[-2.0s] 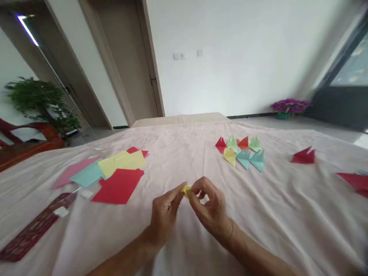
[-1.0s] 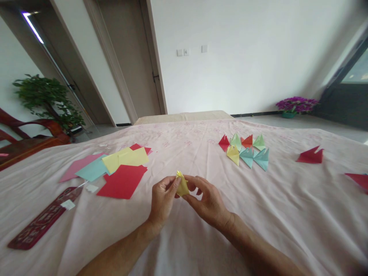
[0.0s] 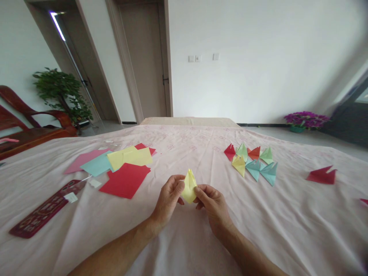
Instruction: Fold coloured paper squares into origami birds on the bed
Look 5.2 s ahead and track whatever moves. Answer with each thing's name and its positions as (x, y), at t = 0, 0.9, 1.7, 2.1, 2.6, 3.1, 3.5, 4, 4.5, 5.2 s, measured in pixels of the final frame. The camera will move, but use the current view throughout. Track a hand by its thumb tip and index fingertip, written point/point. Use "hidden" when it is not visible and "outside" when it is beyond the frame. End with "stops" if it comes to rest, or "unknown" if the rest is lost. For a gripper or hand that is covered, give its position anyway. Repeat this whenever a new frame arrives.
yellow origami bird: (189, 188) (194, 184) (196, 184) (191, 193) (191, 203) (189, 185) (192, 187) (193, 188) (197, 190) (193, 196)
left hand: (184, 182)/(186, 180) (183, 184)/(183, 187) (181, 191)/(183, 191) (178, 174)/(179, 170) (193, 191)/(191, 192) (184, 178)/(182, 180) (184, 182)/(183, 185) (186, 183)/(185, 188) (193, 187)/(190, 189) (189, 184)/(187, 186)
right hand: (196, 187)/(194, 193) (200, 186)/(202, 175) (205, 184)/(204, 179) (201, 187)/(198, 180) (197, 188)/(197, 178) (206, 188)/(205, 180) (204, 193)/(205, 186) (199, 190)/(199, 192) (196, 187)/(197, 181) (191, 188)/(190, 184)

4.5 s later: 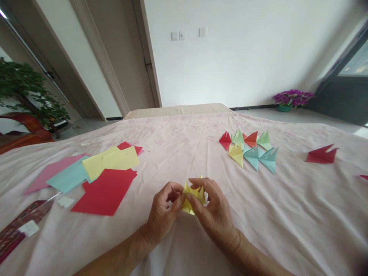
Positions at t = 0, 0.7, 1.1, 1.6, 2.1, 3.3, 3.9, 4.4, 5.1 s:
yellow origami bird: (192, 196) (188, 206) (187, 204) (186, 203) (185, 197) (192, 185) (187, 181) stops
left hand: (186, 194)/(184, 196) (182, 191)/(180, 192) (182, 190)/(180, 191) (180, 187)/(180, 189) (170, 180)/(170, 182) (188, 197)/(180, 176) (183, 184)/(184, 184) (182, 183)/(184, 190) (183, 184)/(185, 192)
right hand: (190, 194)/(191, 185) (185, 195)/(183, 190) (183, 196)/(182, 190) (184, 193)/(181, 188) (218, 174)/(215, 163) (196, 176)/(199, 178) (192, 182)/(191, 186) (197, 178)/(198, 182) (197, 180)/(199, 181)

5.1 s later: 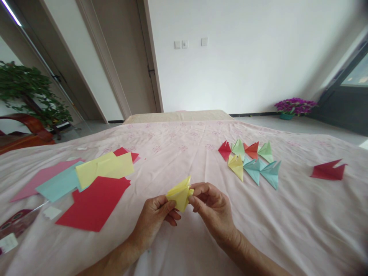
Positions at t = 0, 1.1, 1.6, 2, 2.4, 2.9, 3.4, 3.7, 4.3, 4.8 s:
yellow origami bird: (180, 195) (180, 196) (180, 195) (180, 195) (182, 198) (175, 190) (175, 203) (174, 216) (169, 219) (168, 224)
left hand: (176, 200)/(178, 208) (176, 201)/(177, 211) (176, 201)/(178, 209) (177, 201)/(179, 210) (178, 203)/(180, 212) (173, 199)/(176, 207) (168, 206)/(171, 202) (168, 222)/(167, 226) (170, 222)/(172, 221) (165, 213)/(166, 223)
right hand: (190, 197)/(193, 198) (190, 198)/(191, 193) (191, 193)/(191, 193) (193, 192)/(192, 196) (196, 191)/(193, 198) (180, 206)/(186, 179) (174, 216)/(176, 216) (180, 222)/(173, 218) (175, 218)/(177, 216) (176, 219)/(173, 226)

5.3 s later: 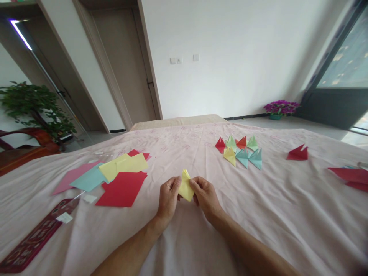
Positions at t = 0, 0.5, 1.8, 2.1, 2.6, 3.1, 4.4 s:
yellow origami bird: (186, 186) (191, 182) (192, 186) (189, 185) (193, 183) (191, 182) (187, 191)
left hand: (181, 178)/(184, 187) (187, 185)/(185, 194) (187, 187)/(184, 195) (182, 187)/(189, 188) (188, 193)/(189, 187) (182, 188)/(184, 185) (183, 191)/(182, 192)
right hand: (191, 179)/(191, 187) (195, 179)/(194, 185) (198, 176)/(194, 177) (195, 182)/(193, 180) (193, 184)/(192, 182) (190, 192)/(187, 180) (195, 193)/(194, 185)

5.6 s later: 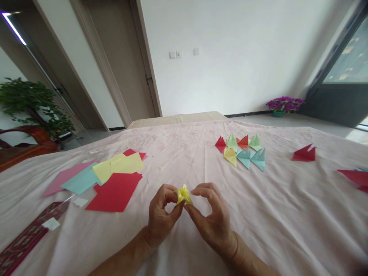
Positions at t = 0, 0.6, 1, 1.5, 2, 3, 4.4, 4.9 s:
yellow origami bird: (183, 196) (184, 201) (182, 198) (181, 195) (181, 195) (182, 195) (189, 201) (190, 197)
left hand: (181, 201)/(177, 203) (183, 206)/(179, 199) (186, 201)/(180, 197) (184, 195)/(177, 193) (180, 193)/(177, 188) (180, 196)/(181, 195) (189, 200)/(184, 191) (188, 197)/(184, 205)
right hand: (190, 202)/(193, 195) (190, 206)/(188, 206) (188, 198)/(189, 192) (187, 193)/(184, 194) (186, 195)/(185, 197) (184, 199)/(186, 207) (192, 190)/(189, 196) (194, 184)/(191, 189)

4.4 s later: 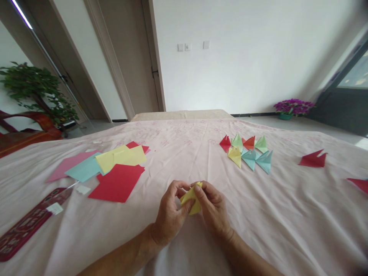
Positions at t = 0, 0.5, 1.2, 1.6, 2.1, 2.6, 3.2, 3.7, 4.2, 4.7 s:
yellow origami bird: (193, 199) (193, 194) (190, 184) (192, 191) (193, 186) (185, 187) (188, 179) (182, 182) (181, 192) (180, 190)
left hand: (192, 197)/(188, 188) (192, 194)/(187, 202) (185, 181)/(184, 185) (188, 187)/(187, 189) (187, 184)/(186, 187) (182, 174)/(184, 172) (183, 174)/(182, 174) (176, 168)/(179, 173) (180, 177)/(180, 176) (175, 187)/(181, 182)
right hand: (196, 187)/(193, 193) (199, 182)/(195, 186) (190, 188)/(195, 195) (197, 184)/(194, 184) (204, 178)/(199, 180) (193, 190)/(194, 178) (195, 184)/(191, 180) (191, 187)/(187, 195) (191, 185)/(181, 185) (186, 185)/(180, 183)

